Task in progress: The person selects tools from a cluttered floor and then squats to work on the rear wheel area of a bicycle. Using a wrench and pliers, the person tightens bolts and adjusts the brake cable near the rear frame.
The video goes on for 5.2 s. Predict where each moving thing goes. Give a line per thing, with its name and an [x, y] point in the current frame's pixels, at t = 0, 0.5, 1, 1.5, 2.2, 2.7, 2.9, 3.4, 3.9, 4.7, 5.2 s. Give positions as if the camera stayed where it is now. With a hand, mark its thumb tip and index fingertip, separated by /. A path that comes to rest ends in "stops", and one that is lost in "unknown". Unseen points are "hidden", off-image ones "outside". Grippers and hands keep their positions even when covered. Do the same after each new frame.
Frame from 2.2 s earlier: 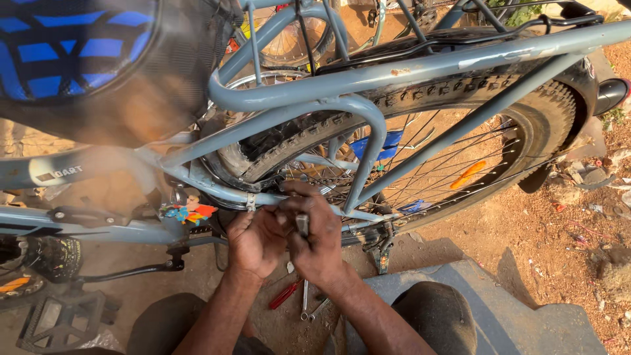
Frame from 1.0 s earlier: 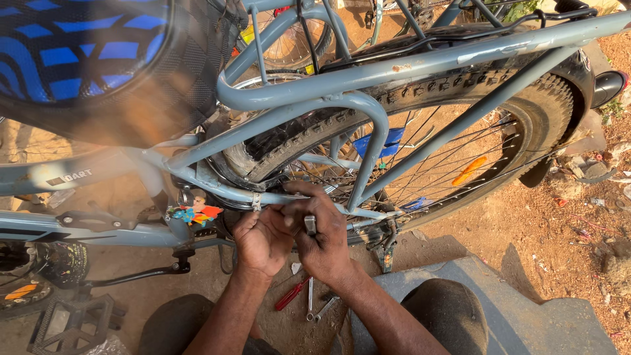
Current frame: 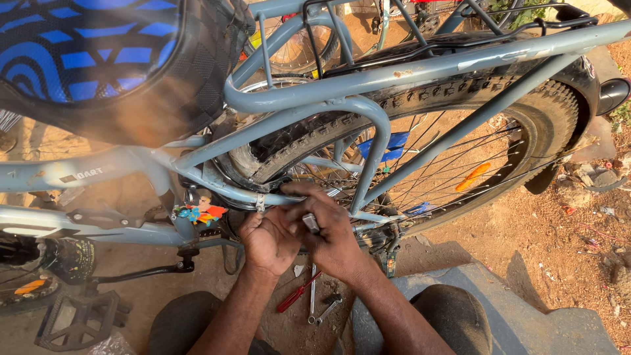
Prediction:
silver metal pliers: [312, 224] [318, 223] [316, 211] [300, 229] [322, 201] [322, 191] [322, 190] [321, 196] [324, 195] [320, 211] [325, 206]
left hand: [259, 204]/[290, 194] [263, 207]/[295, 196] [264, 206]/[300, 196] [268, 207]/[292, 202] [286, 205]/[302, 203] [276, 202]/[294, 194] [274, 200]/[293, 193] [277, 202]/[298, 196] [268, 205]/[293, 196] [269, 201]/[292, 196] [274, 202]/[295, 198]
right hand: [295, 224]/[297, 217] [298, 225]/[299, 219] [295, 201]/[303, 196] [291, 217]/[285, 205] [301, 196]/[304, 185] [302, 182]/[304, 177] [300, 182]/[303, 177] [299, 187]/[300, 175] [299, 185]/[300, 174] [309, 208]/[294, 189] [306, 197]/[307, 190]

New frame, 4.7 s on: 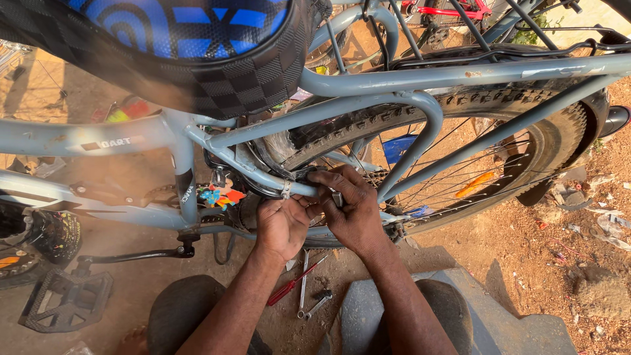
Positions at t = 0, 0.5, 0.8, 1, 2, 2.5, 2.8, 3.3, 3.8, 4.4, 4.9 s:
silver metal pliers: [337, 199] [341, 195] [339, 194] [345, 189] [344, 196] [357, 221] [340, 215] [332, 226] [324, 212] [329, 208] [326, 213]
left hand: [281, 185]/[305, 183] [284, 187]/[306, 185] [282, 189]/[306, 183] [303, 195]/[314, 194] [306, 206]/[314, 197] [348, 231]/[350, 219] [347, 236]/[347, 227] [341, 225]/[350, 228] [338, 211]/[342, 220] [324, 207]/[333, 219] [323, 212]/[331, 224]
right hand: [325, 196]/[314, 175] [323, 185]/[325, 178] [320, 184]/[320, 164] [323, 180]/[323, 167] [319, 186]/[321, 176] [347, 178]/[345, 176] [342, 190]/[341, 173] [330, 254]/[327, 259] [338, 269]/[315, 241] [357, 248]/[321, 225] [344, 267]/[307, 230]

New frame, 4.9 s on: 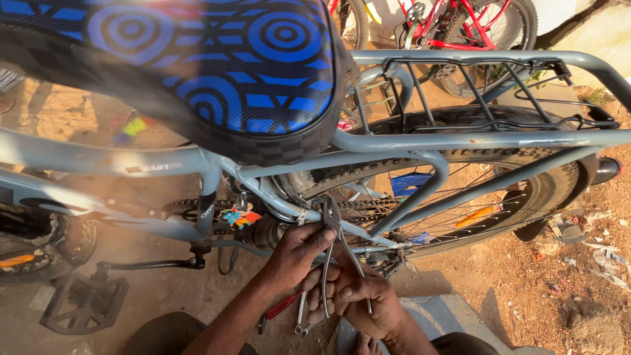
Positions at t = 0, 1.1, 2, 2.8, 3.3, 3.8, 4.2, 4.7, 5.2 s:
silver metal pliers: [334, 235] [318, 242] [315, 233] [320, 237] [312, 241] [287, 243] [292, 240] [299, 260] [294, 240]
short silver open-ended wrench: [314, 324] [314, 324] [314, 324] [314, 324] [314, 324] hidden hidden hidden [359, 230]
left hand: [331, 233]/[338, 244] [319, 245]/[323, 243] [311, 236]/[318, 241] [322, 238]/[325, 238] [316, 226]/[323, 226] [311, 239]/[312, 238] [315, 238]/[317, 241] [323, 244]/[316, 227] [309, 222]/[304, 196]
right hand: [350, 291]/[314, 249] [349, 301]/[299, 263] [328, 268]/[310, 255] [330, 269]/[309, 248] [313, 282]/[302, 270] [311, 318]/[311, 312] [306, 320]/[305, 313] [329, 307]/[331, 306] [392, 247]/[382, 236]

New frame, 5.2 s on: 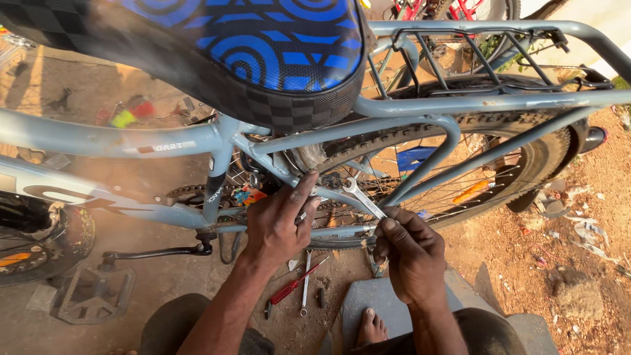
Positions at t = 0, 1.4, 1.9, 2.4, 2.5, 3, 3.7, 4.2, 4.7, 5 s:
silver metal pliers: [302, 217] [291, 212] stops
short silver open-ended wrench: [366, 201] hidden hidden [308, 158] [313, 159] [300, 165] [281, 174] hidden hidden hidden
left hand: [314, 200]/[312, 172] [307, 197]/[305, 167] [306, 201]/[299, 185] [308, 198]/[303, 165] [307, 197]/[303, 165] [307, 200]/[305, 166] [304, 204]/[301, 178] [307, 201]/[304, 164] stops
right hand: [394, 220]/[384, 211] [323, 169]/[319, 149] [293, 201]/[282, 172] [330, 162]/[331, 147] [320, 162]/[325, 143] [324, 159]/[319, 142] [290, 187]/[291, 172] [329, 146]/[326, 137] [337, 155]/[326, 140] [333, 162]/[321, 140]

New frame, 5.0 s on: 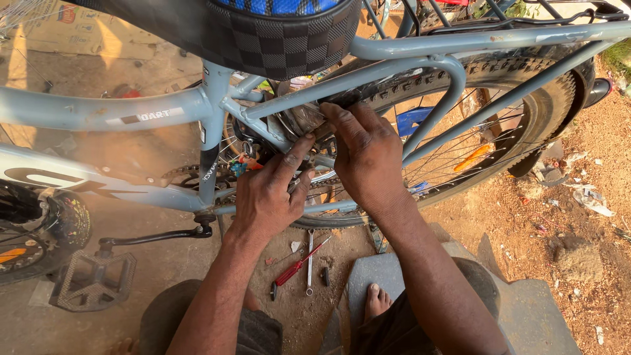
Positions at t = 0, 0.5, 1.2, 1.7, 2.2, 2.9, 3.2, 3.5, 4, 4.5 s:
silver metal pliers: [294, 184] [299, 183] hidden hidden [302, 183] [301, 185] [290, 191] [278, 196] [295, 201] hidden
short silver open-ended wrench: hidden hidden [283, 122] [333, 111] [325, 123] [314, 140] [268, 152] [272, 149] [342, 159] [330, 178]
left hand: [311, 175]/[307, 136] [305, 170]/[303, 133] [309, 170]/[294, 151] [314, 170]/[307, 135] [312, 167]/[303, 131] [312, 173]/[305, 144] [299, 175]/[297, 159] [297, 178]/[298, 168] [317, 186]/[312, 177] [327, 213]/[319, 214]
right hand: [337, 129]/[325, 106] [317, 140]/[313, 113] [259, 156]/[265, 120] [339, 138]/[338, 115] [328, 132]/[325, 117] [327, 141]/[322, 121] [295, 156]/[286, 138] [303, 138]/[293, 121] [356, 151]/[356, 142] [318, 153]/[326, 138]

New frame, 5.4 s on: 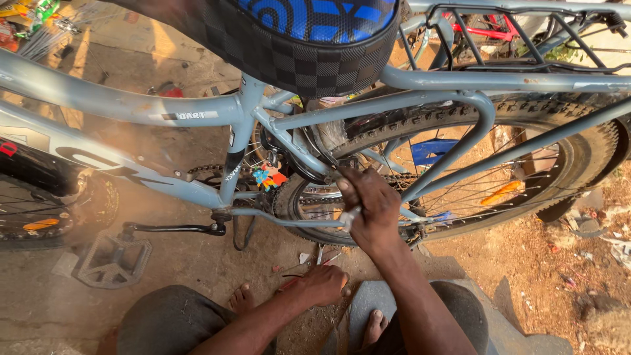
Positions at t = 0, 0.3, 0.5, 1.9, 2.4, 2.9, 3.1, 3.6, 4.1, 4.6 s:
short silver open-ended wrench: [350, 216] [359, 195] [358, 209] [337, 197] [324, 211] [320, 199] [320, 197] [253, 157] [268, 150] [254, 143]
left hand: [339, 293]/[335, 287] [333, 239]/[334, 239] [322, 213]/[329, 210] [323, 205]/[321, 173] [322, 218]/[319, 204] [302, 205]/[305, 210] [302, 211]/[305, 214] [237, 160]/[241, 166] [260, 146]/[267, 158] [259, 154]/[265, 174]
right hand: [340, 182]/[339, 165] [346, 209]/[336, 207] [358, 207]/[332, 213] [346, 206]/[336, 199] [338, 216]/[331, 209] [347, 196]/[336, 180] [343, 195]/[339, 174] [335, 173]/[342, 164] [327, 174]/[336, 167] [325, 175]/[335, 166]

